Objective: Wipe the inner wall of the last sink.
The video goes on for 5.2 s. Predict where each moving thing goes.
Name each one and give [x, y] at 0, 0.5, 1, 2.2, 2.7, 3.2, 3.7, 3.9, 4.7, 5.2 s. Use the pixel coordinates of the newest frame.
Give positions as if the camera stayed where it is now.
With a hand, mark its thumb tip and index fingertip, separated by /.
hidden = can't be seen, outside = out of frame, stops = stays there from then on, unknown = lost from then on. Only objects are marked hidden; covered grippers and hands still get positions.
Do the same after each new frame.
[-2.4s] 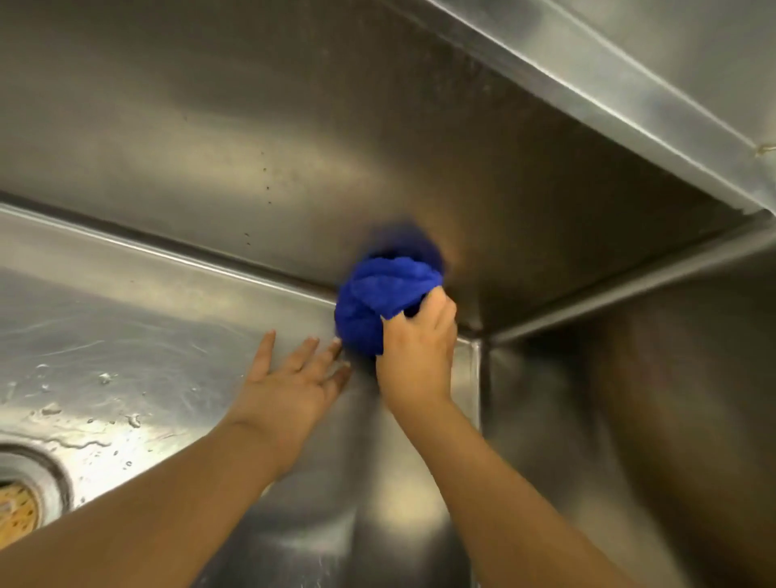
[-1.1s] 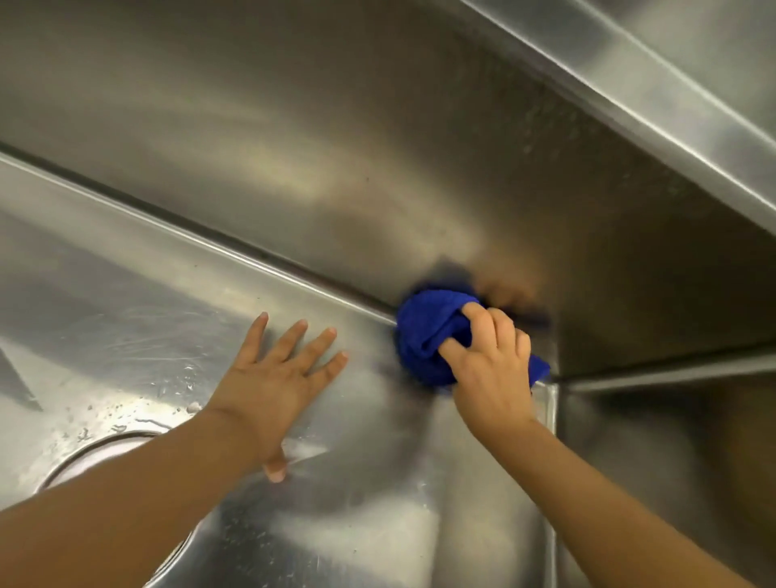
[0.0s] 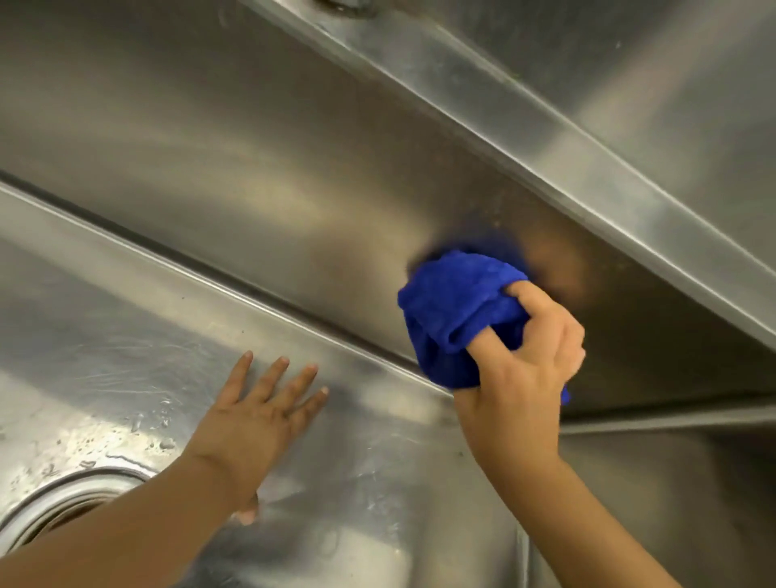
blue cleaning cloth: [467, 315] [530, 285] [545, 302] [357, 181] [327, 156] [325, 222] [277, 262] [270, 270] [163, 243] outside
left hand: [251, 493]/[323, 375] [255, 490]/[322, 376] [252, 478]/[323, 375] [143, 418]/[171, 301] [135, 411]/[166, 300] [135, 418]/[163, 302] [135, 418]/[172, 303] [134, 419]/[173, 303] [136, 417]/[176, 304] outside/[8, 236]
right hand: [485, 355]/[457, 323] [490, 314]/[520, 268] [547, 294]/[543, 285] [366, 241]/[342, 180] [337, 161]/[320, 143] [329, 297]/[321, 218] [306, 286]/[284, 282] [287, 298]/[271, 291] [193, 290]/[179, 266] [45, 78]/outside

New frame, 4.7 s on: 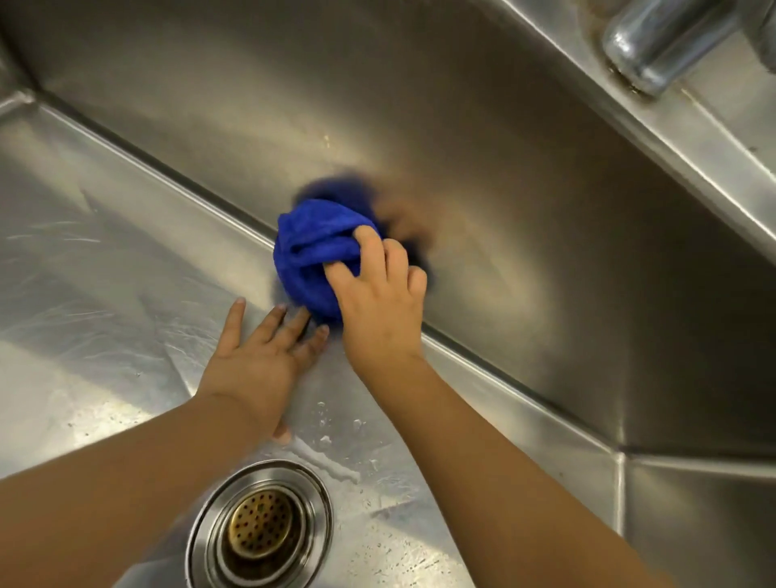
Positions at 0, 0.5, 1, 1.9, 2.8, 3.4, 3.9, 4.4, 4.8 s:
blue cleaning cloth: [327, 257] [298, 15] outside [253, 1] [200, 37] [217, 37] [222, 115] outside [196, 176]
left hand: [290, 414]/[326, 312] [192, 366]/[197, 241] [176, 375]/[186, 246] [177, 363]/[179, 237] [181, 366]/[176, 244] [188, 365]/[178, 238] [184, 366]/[178, 243] [141, 344]/[134, 207] [51, 324]/[74, 188]
right hand: [350, 303]/[338, 279] [336, 131]/[302, 9] [282, 95]/[246, 27] outside/[258, 25] outside/[217, 1] [282, 19]/[241, 7] [266, 128]/[231, 94] outside [233, 195]/[192, 153]

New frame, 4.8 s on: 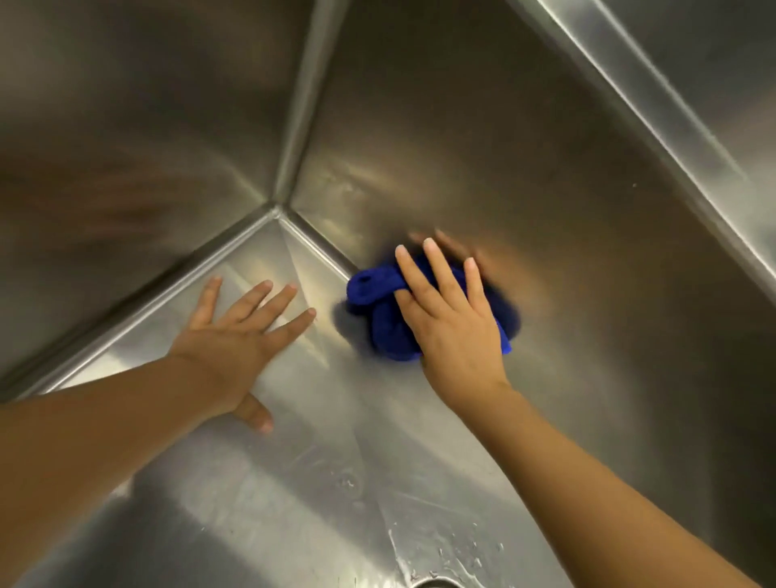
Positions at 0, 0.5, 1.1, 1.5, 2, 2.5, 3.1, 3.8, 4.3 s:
blue cleaning cloth: [410, 308] [366, 273] [333, 230] [328, 212] [353, 95] [295, 271] [296, 294] [366, 354] [456, 419]
left hand: [272, 421]/[310, 303] [277, 419]/[316, 301] [273, 416]/[311, 297] [278, 413]/[313, 296] [276, 412]/[311, 295] [281, 411]/[296, 299] [223, 415]/[217, 297] [305, 447]/[310, 321] [399, 509]/[409, 397]
right hand: [437, 328]/[413, 290] [382, 292]/[367, 261] [349, 240]/[335, 198] [337, 212]/[325, 181] [377, 63]/[362, 58] [313, 305]/[286, 249] [261, 318]/[300, 269] [357, 384]/[377, 334] [436, 437]/[467, 398]

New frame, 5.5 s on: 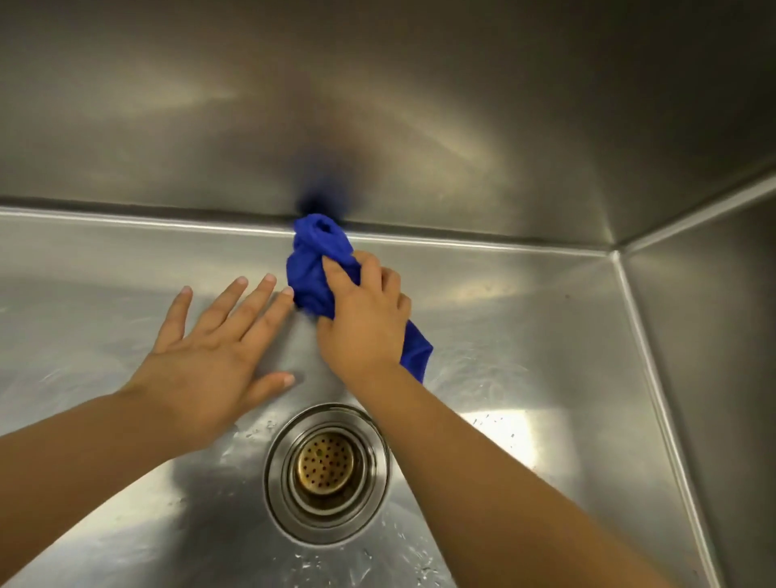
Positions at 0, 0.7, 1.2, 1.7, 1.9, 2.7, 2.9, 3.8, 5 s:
blue cleaning cloth: [332, 279] [476, 287] [547, 325] [586, 347] [598, 281] [564, 433] [537, 397] [403, 344] [130, 442]
left hand: [295, 374]/[282, 277] [414, 378]/[413, 295] [474, 360]/[453, 303] [485, 374]/[459, 326] [516, 382]/[512, 309] [469, 406]/[454, 347] [452, 405]/[436, 346] [262, 446]/[249, 338] outside
right hand: [325, 308]/[329, 249] [484, 317]/[478, 269] [557, 352]/[547, 309] [582, 383]/[592, 333] [592, 306]/[608, 266] [574, 463]/[566, 412] [543, 431]/[541, 381] [408, 378]/[396, 326] [155, 498]/[88, 435]

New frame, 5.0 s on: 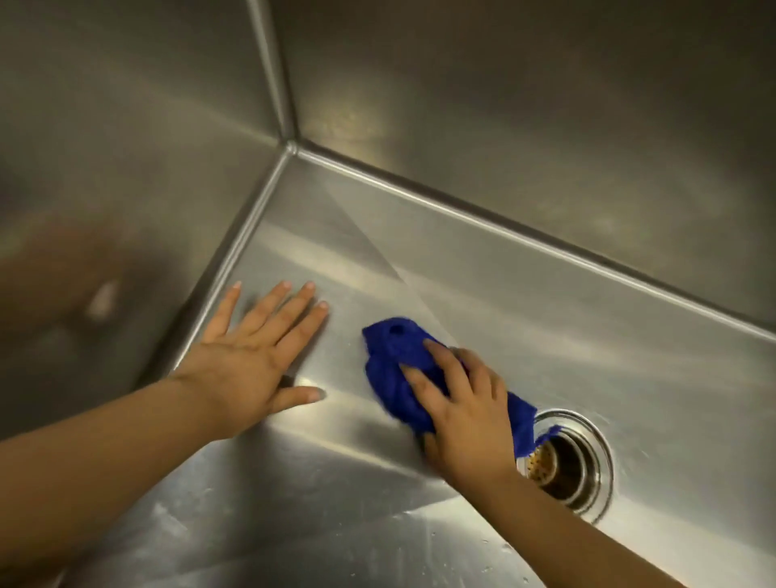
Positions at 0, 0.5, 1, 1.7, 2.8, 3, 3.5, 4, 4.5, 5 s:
blue cleaning cloth: [422, 378] [382, 285] [315, 266] [260, 388] outside [301, 452] [314, 557] outside outside [354, 481]
left hand: [323, 381]/[300, 322] [258, 405]/[249, 334] [185, 457]/[194, 351] [85, 513]/[121, 381] [98, 566]/[128, 399] [163, 520]/[163, 369] [159, 544]/[163, 380] [208, 559]/[219, 397] [262, 531]/[259, 374] [278, 485]/[256, 333]
right hand: [421, 427]/[406, 363] [381, 327]/[368, 268] [318, 299]/[303, 242] [276, 426]/[226, 381] outside [332, 485]/[281, 453] outside/[287, 579] outside outside [366, 534]/[322, 481]

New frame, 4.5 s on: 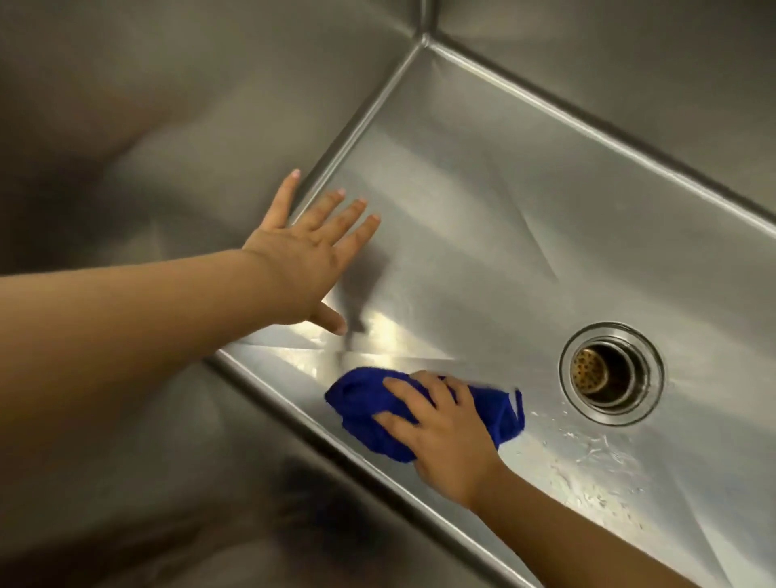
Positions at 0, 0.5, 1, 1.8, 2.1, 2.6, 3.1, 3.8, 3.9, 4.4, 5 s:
blue cleaning cloth: [403, 412] [419, 331] [490, 255] [520, 289] [546, 265] [577, 256] [612, 301] [697, 440] [712, 424] [685, 467] [757, 510]
left hand: [353, 318]/[371, 205] [369, 291]/[375, 173] [369, 291]/[364, 178] [413, 292]/[416, 186] [426, 296]/[431, 194] [456, 299]/[464, 197] [504, 320]/[523, 218] [626, 379]/[673, 283] [634, 376]/[680, 282] [764, 430]/outside outside
right hand: [411, 466]/[376, 416] [420, 374]/[395, 321] [491, 291]/[477, 228] [528, 319]/[506, 258] [548, 298]/[540, 232] [582, 297]/[567, 228] [609, 331]/[617, 267] [685, 459]/[685, 410] [708, 435]/[702, 388] [685, 497]/[683, 435] [754, 525]/[747, 470]

